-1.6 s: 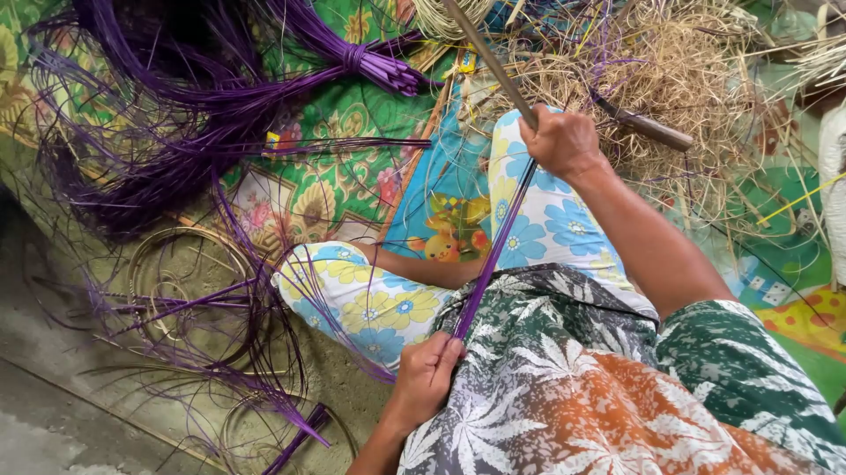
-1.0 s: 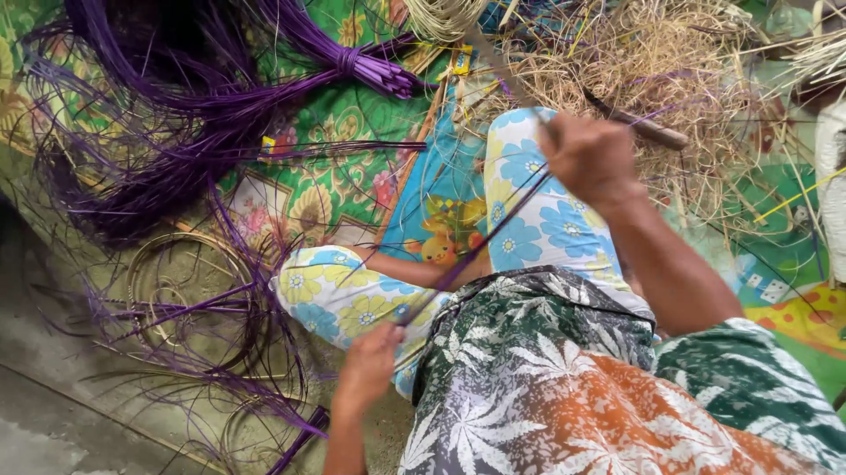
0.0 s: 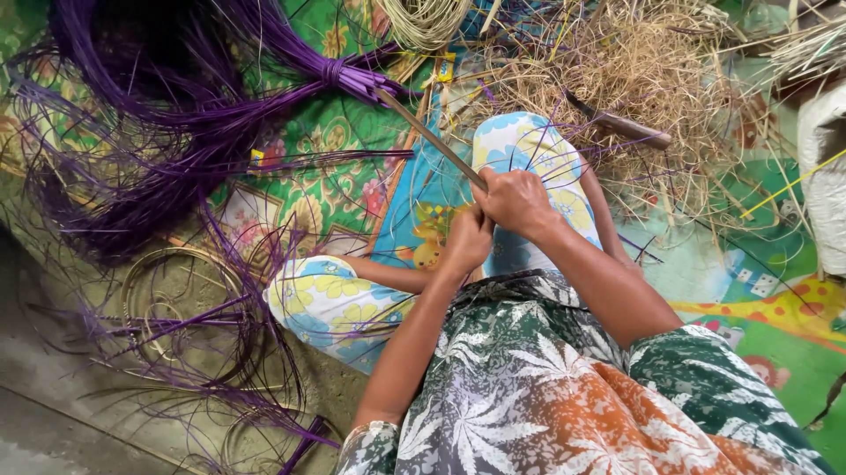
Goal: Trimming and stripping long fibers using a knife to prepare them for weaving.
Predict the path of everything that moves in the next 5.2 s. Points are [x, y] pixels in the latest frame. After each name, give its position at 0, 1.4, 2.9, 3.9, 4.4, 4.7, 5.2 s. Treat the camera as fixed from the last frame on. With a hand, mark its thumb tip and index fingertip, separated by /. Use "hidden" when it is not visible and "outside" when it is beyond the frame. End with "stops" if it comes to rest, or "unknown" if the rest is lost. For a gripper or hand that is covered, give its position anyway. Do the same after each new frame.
flat wooden scraper stick: [439, 145] [454, 111] [590, 42] [532, 35] [376, 233] [430, 123] [595, 12]
small bunch of long purple fibers: [484, 222] [497, 210] [499, 266] [405, 231] [441, 266] [442, 239] [480, 250]
left hand: [491, 208]/[498, 222] [491, 228]/[496, 244] [446, 347]/[454, 357] [394, 250]/[401, 258] [429, 245]/[423, 261] [439, 244]/[443, 257] [447, 294]/[452, 310]
right hand: [473, 189]/[488, 183] [489, 149]/[502, 153] [593, 83]/[606, 95] [515, 68]/[504, 83] [412, 233]/[420, 238] [434, 162]/[455, 181] [564, 52]/[575, 67]

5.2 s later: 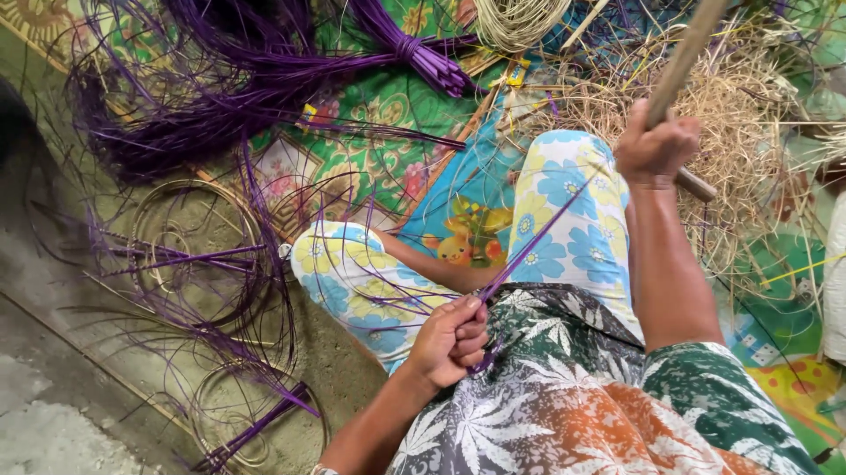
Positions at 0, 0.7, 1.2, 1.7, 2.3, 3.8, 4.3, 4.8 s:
flat wooden scraper stick: [679, 69] [677, 95] [500, 181] [477, 193] [454, 244] [454, 267] stops
small bunch of long purple fibers: [513, 264] [166, 150] hidden hidden [183, 351] [424, 305] [210, 327] [131, 335]
left hand: [476, 298]/[479, 314] [68, 142]/[80, 127] [351, 408]/[370, 408] unknown
right hand: [638, 98]/[643, 115] [625, 135]/[626, 135] [492, 214]/[493, 223] [473, 225]/[478, 236] [470, 267]/[480, 265] unknown

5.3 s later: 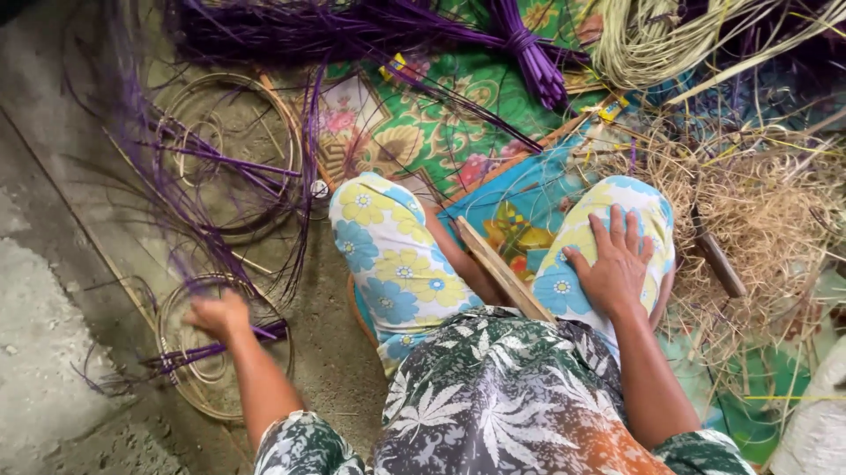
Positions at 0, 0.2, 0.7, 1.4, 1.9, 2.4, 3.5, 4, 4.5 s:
small bunch of long purple fibers: [148, 185] [172, 166] stops
small bunch of long purple fibers: [469, 106] [469, 106] [469, 106] [493, 104] [489, 127] [537, 173] [565, 161] hidden hidden
left hand: [231, 287]/[209, 291] [315, 186]/[302, 178] [493, 134]/[499, 140] [492, 110]/[488, 117] [514, 170]/[516, 170] [446, 110]/[462, 118] [441, 69]/[461, 71] [259, 16]/outside [516, 150]/[530, 166]
right hand: [566, 248]/[593, 219] [573, 225]/[605, 198] [664, 174]/[642, 183] [577, 220]/[572, 220] [527, 180]/[519, 184] [623, 226]/[616, 255] [635, 202]/[632, 209] unknown

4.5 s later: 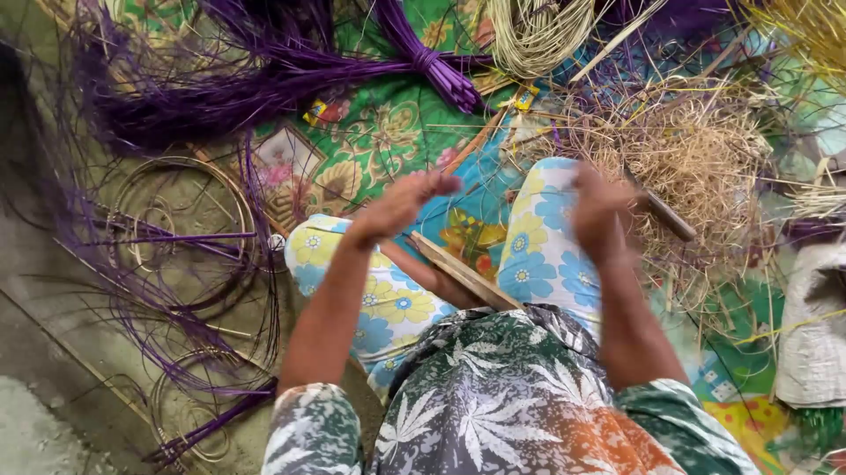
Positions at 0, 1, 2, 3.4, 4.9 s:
flat wooden scraper stick: [464, 272] [464, 272] [459, 254] [553, 150] [525, 133]
small bunch of long purple fibers: hidden [651, 121] [490, 148] [489, 158] [492, 189]
left hand: [424, 169]/[448, 177] [123, 257]/[144, 246] [460, 202]/[454, 216] [458, 202]/[454, 214] [478, 210]/[475, 222]
right hand: [587, 193]/[572, 192] [677, 108]/[663, 108] [469, 261]/[473, 240] [533, 187]/[529, 186] [491, 180]/[505, 196]

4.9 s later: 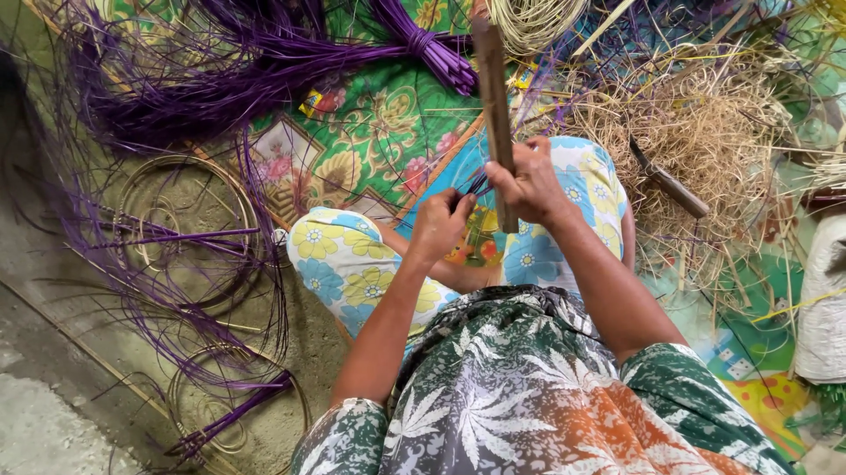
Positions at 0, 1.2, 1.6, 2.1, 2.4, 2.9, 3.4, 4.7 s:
flat wooden scraper stick: [497, 125] [594, 72] [574, 102] [471, 147] [531, 95] [577, 102] [448, 162] [484, 278]
small bunch of long purple fibers: [486, 175] [521, 175] [500, 179] [478, 209] [500, 191] [494, 192] [461, 223] [529, 192]
left hand: [472, 199]/[471, 211] [495, 231]/[496, 248] [476, 233]/[478, 250] [478, 222]/[483, 236] [489, 240]/[492, 257] [474, 249]/[478, 267] [466, 237]/[474, 255] [469, 241]/[458, 257]
right hand: [483, 168]/[499, 183] [567, 108]/[582, 122] [551, 139]/[573, 122] [476, 185]/[493, 201] [523, 142]/[539, 153] [555, 131]/[581, 127] [461, 204]/[484, 221] [463, 241]/[470, 242]

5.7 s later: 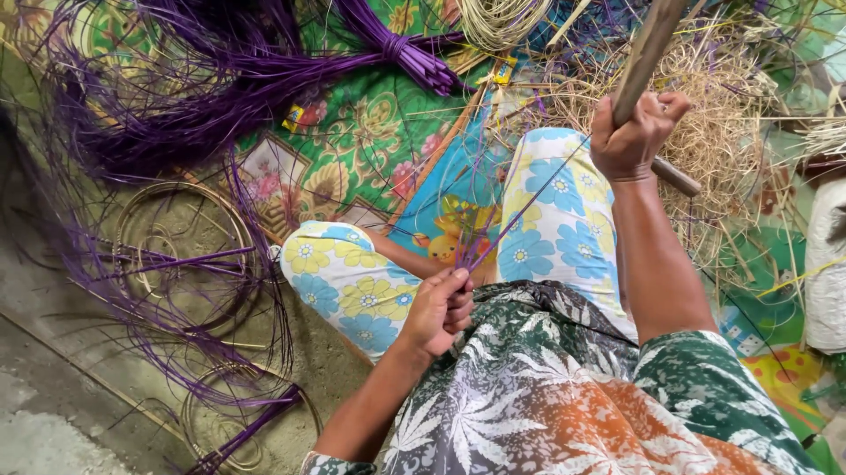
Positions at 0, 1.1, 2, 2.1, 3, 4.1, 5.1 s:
flat wooden scraper stick: [646, 63] [418, 190] [564, 78] [564, 80] [466, 152] [605, 82] [484, 118]
small bunch of long purple fibers: [496, 231] [446, 222] [477, 236] [465, 234] [470, 225] [512, 235] [483, 243]
left hand: [463, 269]/[466, 286] [449, 245]/[455, 259] [455, 287]/[453, 306] [426, 270]/[425, 278] [492, 249]/[486, 245] [470, 288]/[469, 295] [468, 276]/[467, 292]
right hand: [599, 93]/[610, 105] [445, 219]/[459, 224] [555, 116]/[568, 122] [554, 124]/[566, 129] [483, 199]/[499, 203] [597, 104]/[597, 126] [493, 175]/[511, 188]

